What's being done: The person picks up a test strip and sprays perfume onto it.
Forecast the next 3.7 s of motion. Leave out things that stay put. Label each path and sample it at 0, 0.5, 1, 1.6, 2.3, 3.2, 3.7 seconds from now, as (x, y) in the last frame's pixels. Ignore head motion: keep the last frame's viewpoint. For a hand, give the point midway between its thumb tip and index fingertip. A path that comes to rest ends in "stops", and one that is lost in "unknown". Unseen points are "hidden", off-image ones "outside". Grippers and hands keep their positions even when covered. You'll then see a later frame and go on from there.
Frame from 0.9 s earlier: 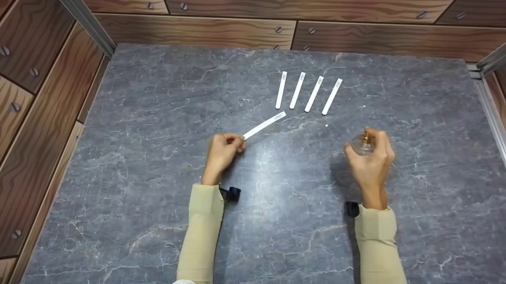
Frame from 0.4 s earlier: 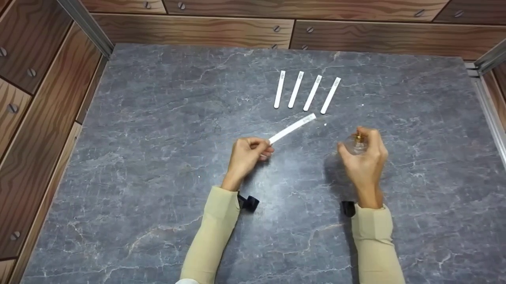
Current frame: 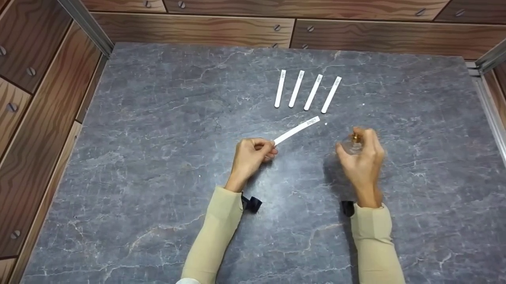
white paper test strip: (296, 130) (295, 131) (295, 131) (294, 131) (294, 132) (273, 100) (262, 89)
glass perfume bottle with gold sprayer: (355, 145) (355, 146) (358, 145) (357, 145) (359, 145) (375, 143) (374, 142)
left hand: (281, 149) (282, 150) (281, 150) (281, 149) (282, 150) (266, 125) (261, 112)
right hand: (350, 141) (351, 143) (354, 141) (354, 141) (355, 142) (372, 137) (374, 136)

